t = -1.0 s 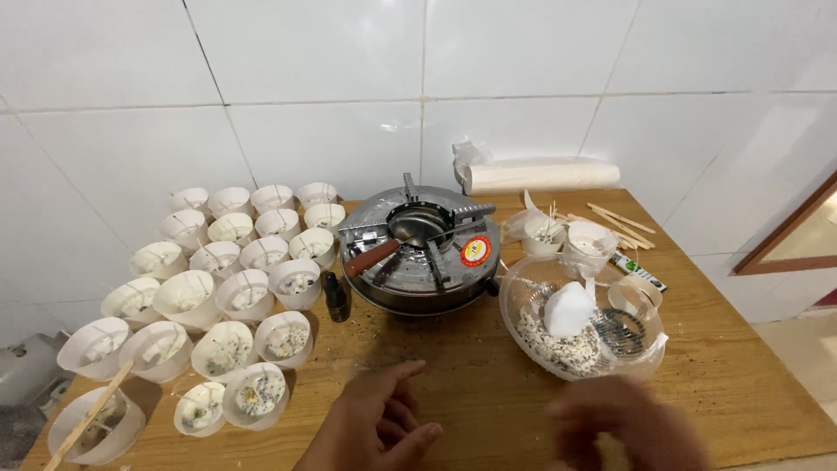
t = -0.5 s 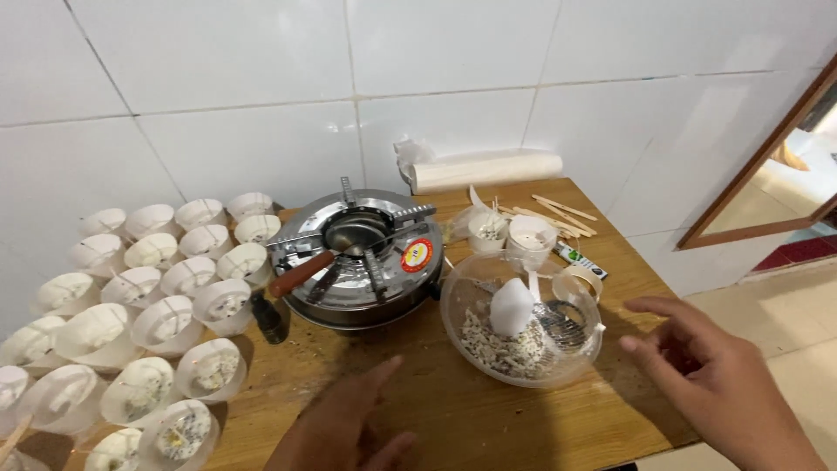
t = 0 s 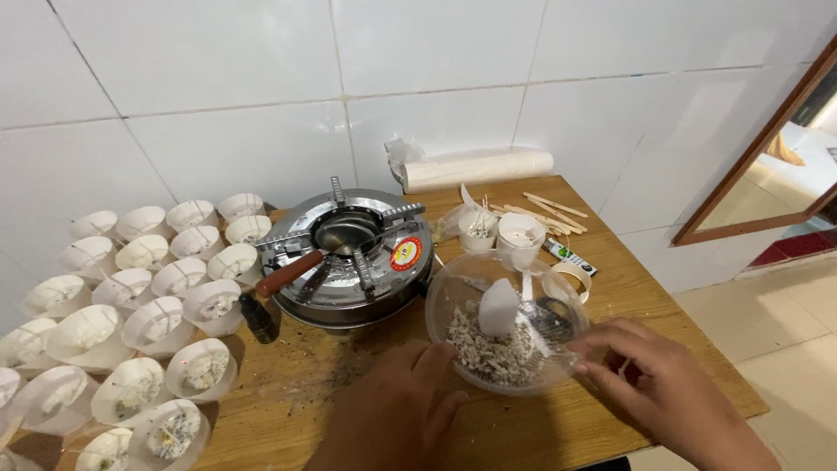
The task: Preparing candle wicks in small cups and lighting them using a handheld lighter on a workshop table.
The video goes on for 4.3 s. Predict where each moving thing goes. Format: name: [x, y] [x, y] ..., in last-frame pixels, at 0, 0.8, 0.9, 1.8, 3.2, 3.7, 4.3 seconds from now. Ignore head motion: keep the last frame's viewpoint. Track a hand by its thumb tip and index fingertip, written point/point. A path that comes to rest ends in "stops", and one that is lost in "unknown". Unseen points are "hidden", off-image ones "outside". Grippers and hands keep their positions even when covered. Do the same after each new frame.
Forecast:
clear plastic bowl of wax pieces: [506, 322] [487, 377] [463, 390] [390, 396] [365, 400] [354, 401] [346, 407]
left hand: [463, 399]/[452, 357] [413, 426]/[420, 419] [419, 451]/[407, 428] outside/[315, 402] [306, 465]/[299, 382] [304, 469]/[275, 439] outside/[274, 388]
right hand: [577, 373]/[566, 354] [579, 431]/[564, 411] [559, 441]/[547, 426] [521, 399]/[499, 357] [493, 421]/[466, 363] [440, 410]/[420, 377] [443, 427]/[426, 385]

